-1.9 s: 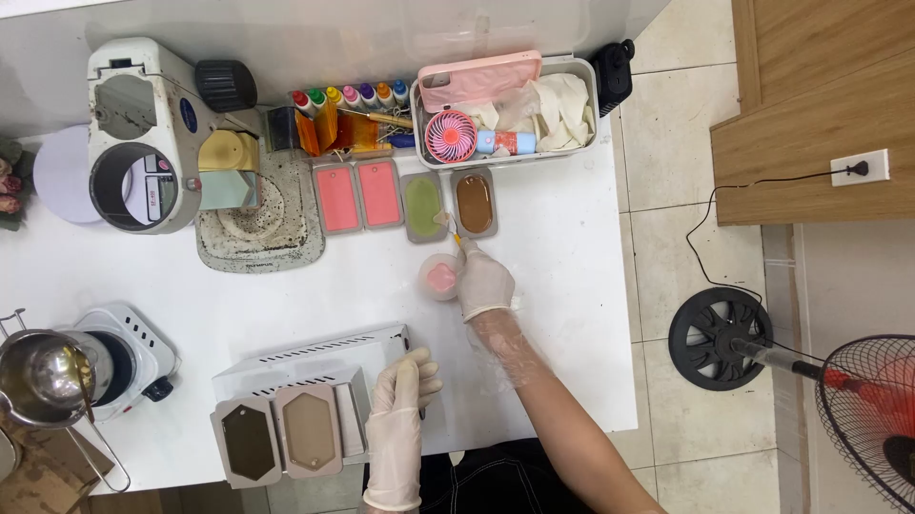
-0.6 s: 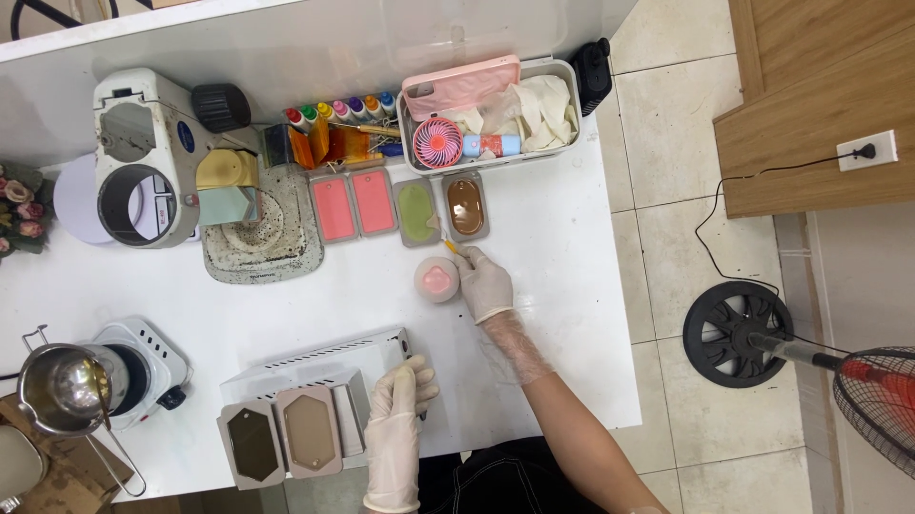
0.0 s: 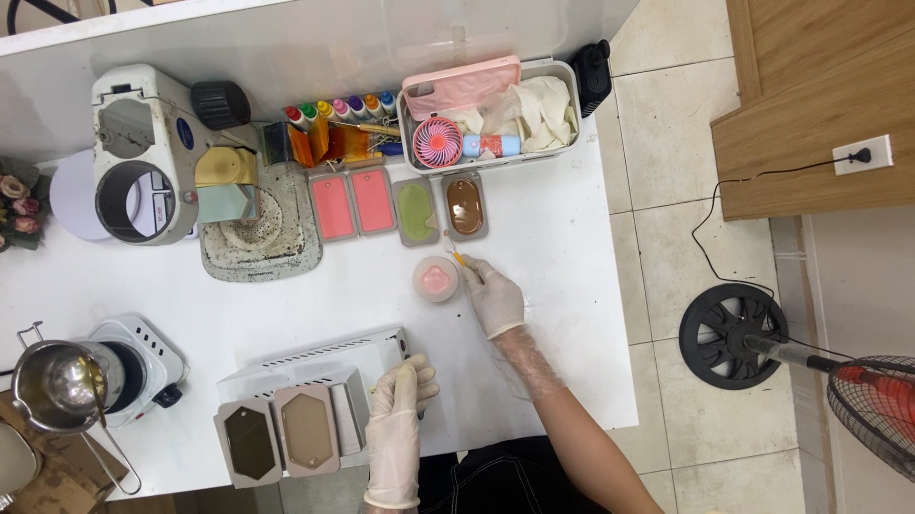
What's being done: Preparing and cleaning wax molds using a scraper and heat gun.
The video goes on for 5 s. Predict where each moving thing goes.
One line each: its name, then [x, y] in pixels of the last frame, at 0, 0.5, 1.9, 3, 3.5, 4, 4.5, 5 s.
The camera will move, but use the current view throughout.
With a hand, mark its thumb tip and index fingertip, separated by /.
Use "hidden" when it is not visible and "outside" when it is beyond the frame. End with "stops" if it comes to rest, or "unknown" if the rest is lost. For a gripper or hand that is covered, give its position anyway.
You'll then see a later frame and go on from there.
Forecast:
yellow-handled scraper: [459, 258] [483, 283] [106, 383] [104, 388] [200, 345] [446, 285] [487, 227] [458, 271]
left hand: [405, 371]/[422, 363] [397, 380]/[416, 370] [90, 492]/[117, 462] [90, 492]/[120, 462] [97, 477]/[133, 448] [240, 433]/[297, 407] [387, 243]/[391, 251] [402, 251]/[411, 260]
right hand: [465, 270]/[469, 258] [494, 300]/[495, 285] [150, 393]/[106, 375] [154, 401]/[101, 382] [216, 375]/[208, 342] [459, 307]/[459, 279] [500, 240]/[497, 220] [442, 297]/[466, 268]

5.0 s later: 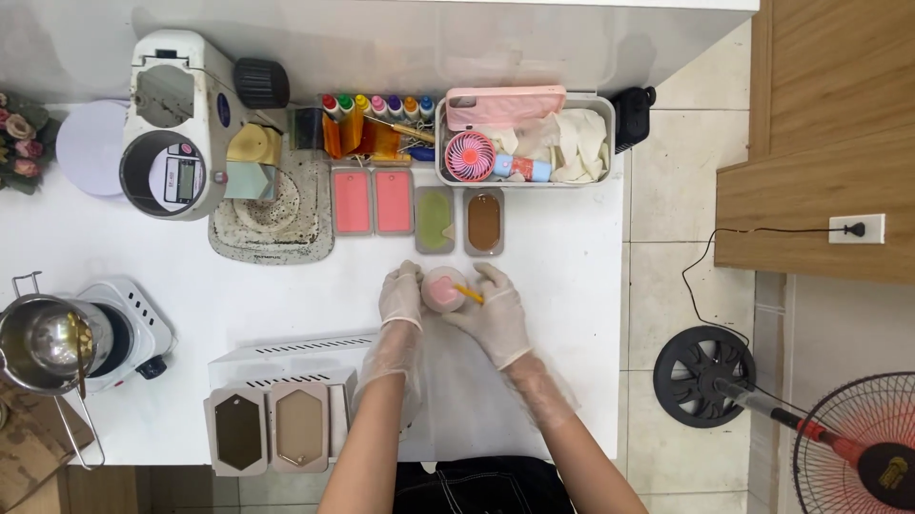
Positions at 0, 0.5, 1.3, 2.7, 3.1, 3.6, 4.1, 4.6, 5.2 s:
yellow-handled scraper: [466, 293] [474, 298] [573, 263] [504, 350] [492, 350] [485, 354] [480, 360] [474, 361] [496, 356]
round pink wax mold: [443, 288] [469, 292] [562, 251] stops
mold with green wax: [435, 220] [435, 220] [435, 217] [452, 328] stops
small beige wax scrap: [449, 231] [449, 231] [449, 231] [455, 351] [451, 356] [452, 358] [450, 363] [450, 362] [470, 353]
left hand: [411, 262]/[416, 270] [420, 266]/[434, 272] [433, 249]/[424, 247] [452, 353]/[426, 323] [449, 356]/[415, 325] [448, 356]/[419, 324] [448, 356]/[417, 324] [448, 355]/[418, 322] [439, 353]/[420, 322]
right hand: [447, 316]/[474, 291] [462, 307]/[484, 294] [542, 280]/[575, 282] [515, 373]/[515, 350] [503, 367]/[497, 348] [495, 370]/[491, 352] [491, 374]/[487, 356] [486, 376]/[484, 360] [508, 374]/[508, 357]

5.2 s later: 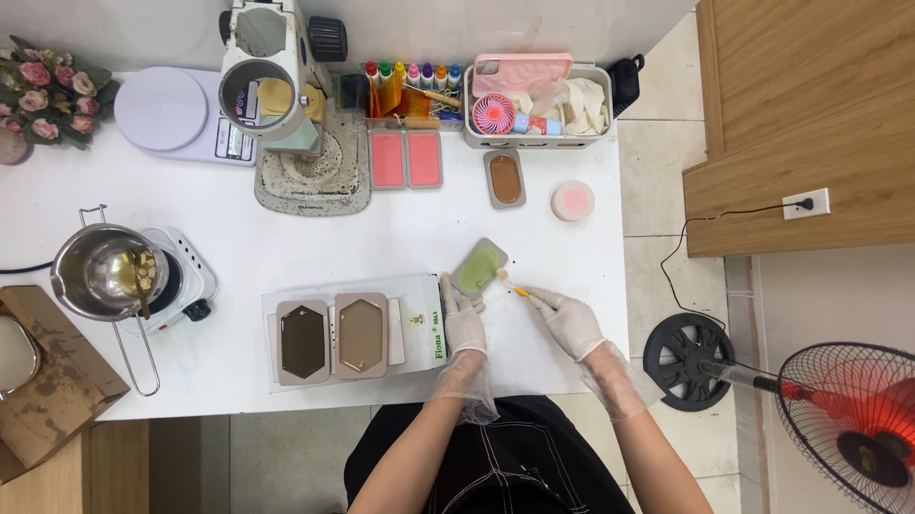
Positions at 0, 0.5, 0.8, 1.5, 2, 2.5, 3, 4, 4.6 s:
yellow-handled scraper: [519, 290] [449, 281] [260, 285] [73, 282] [120, 285] [131, 281] [123, 286] [141, 276] [298, 257]
mold with green wax: [479, 267] [458, 263] stops
small beige wax scrap: [502, 274] [425, 256] [218, 272] [50, 285] hidden hidden hidden hidden hidden
left hand: [463, 297]/[443, 273] [477, 324]/[461, 315] [449, 383]/[454, 360] [106, 433]/[142, 400] [98, 418]/[137, 389] [90, 414]/[131, 387] [97, 413]/[134, 387] [74, 418]/[121, 389] [130, 393]/[175, 372]
right hand: [532, 302]/[530, 292] [466, 295]/[451, 283] [281, 296]/[278, 283] [108, 289]/[75, 274] [150, 298]/[125, 278] [162, 294]/[136, 275] [149, 299]/[127, 281] [146, 290]/[156, 286] [295, 286]/[295, 297]

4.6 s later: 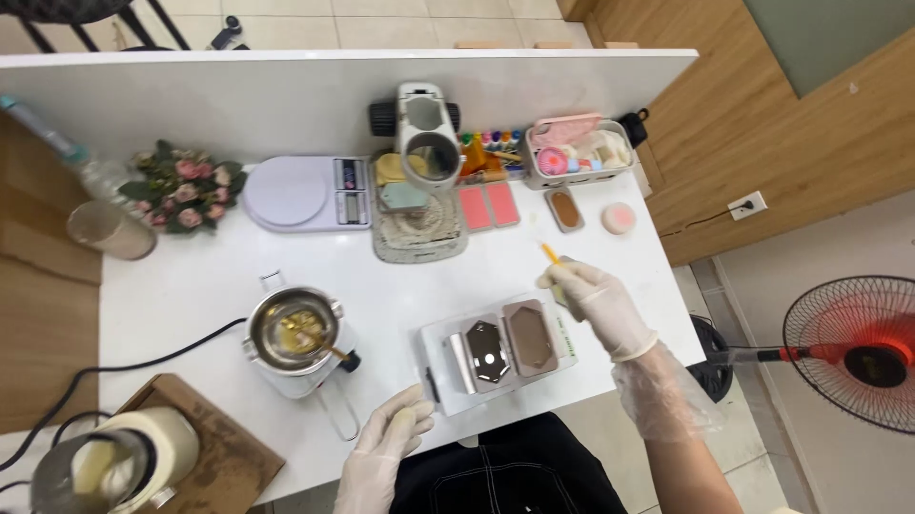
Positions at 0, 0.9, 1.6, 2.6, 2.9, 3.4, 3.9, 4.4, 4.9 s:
yellow-handled scraper: [549, 253] [585, 261] [568, 235] [552, 211] [586, 193] [583, 188] [580, 187] stops
mold with green wax: [571, 272] [571, 272] [561, 235] [549, 199] [531, 211] [534, 209] [538, 206] [541, 206] [533, 205]
left hand: [403, 410]/[414, 393] [554, 318]/[541, 320] [535, 277]/[529, 275] [514, 244]/[516, 248] [515, 244]/[509, 247] [517, 243]/[512, 247] [519, 241]/[513, 246] [519, 243]/[515, 248] [521, 247]/[519, 250]
right hand: [556, 272]/[542, 288] [588, 272]/[578, 282] [575, 245]/[571, 259] [559, 221]/[548, 224] [591, 205]/[587, 217] [584, 198]/[574, 208] [581, 198]/[571, 209] stops

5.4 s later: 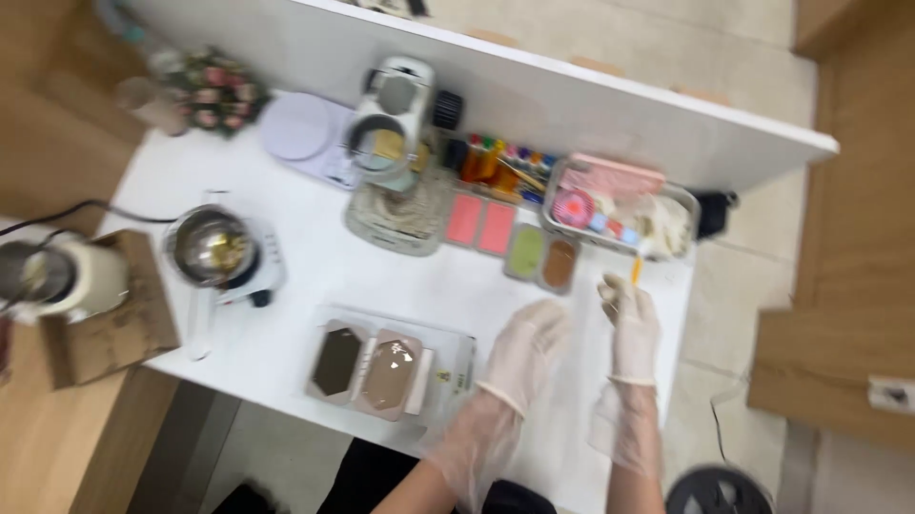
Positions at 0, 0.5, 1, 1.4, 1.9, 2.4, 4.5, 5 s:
yellow-handled scraper: [636, 268] [525, 268] [312, 291] [342, 290] [368, 300] [350, 304] [558, 284] hidden
steel melting pot with wire handle: [212, 246] [212, 246] [212, 246] [216, 247] [223, 253] [199, 248] [143, 242] [143, 242]
left hand: [544, 309]/[551, 300] [240, 336]/[277, 315] [151, 332]/[179, 325] [231, 303]/[267, 312] [240, 303]/[265, 322] [225, 294]/[245, 319] [120, 403]/[134, 398] [74, 455]/[91, 452]
right hand: [627, 287]/[610, 283] [470, 307]/[450, 318] [159, 323]/[163, 326] [220, 303]/[242, 294] [264, 305]/[288, 298] [269, 319]/[246, 272] [504, 315]/[514, 308] unknown

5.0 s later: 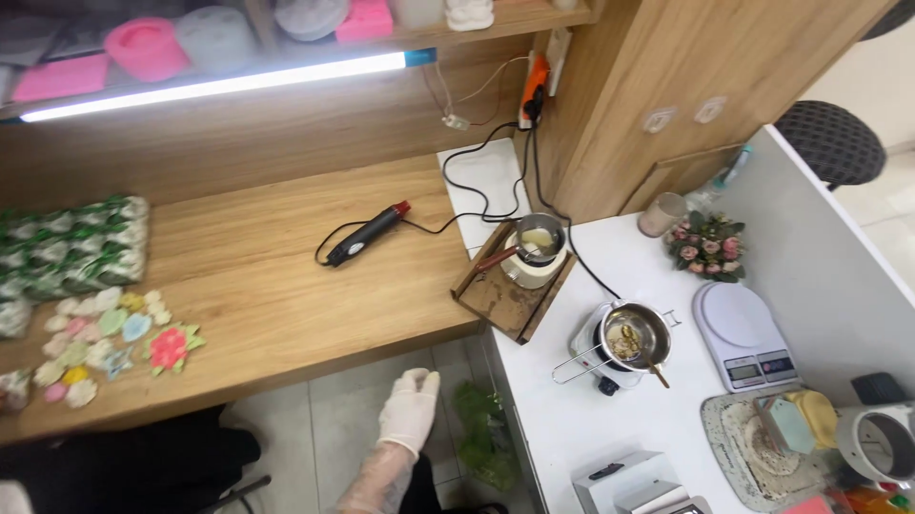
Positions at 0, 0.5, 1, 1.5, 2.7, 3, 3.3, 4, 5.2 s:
steel melting pot with wire handle: [633, 336] [633, 336] [633, 336] [633, 336] [633, 336] [633, 336] [631, 350] [626, 350] [614, 357]
black heat gun with red nozzle: [367, 234] [360, 214] [346, 258] [452, 248] [578, 438] [588, 437] [587, 426] [591, 417] [575, 441]
left hand: [433, 375]/[423, 372] [358, 227]/[339, 207] [363, 254]/[354, 266] [453, 248]/[439, 258] [594, 324]/[574, 316] [564, 393]/[549, 378] [557, 402]/[557, 412] [554, 409]/[568, 421] [548, 404]/[551, 422]

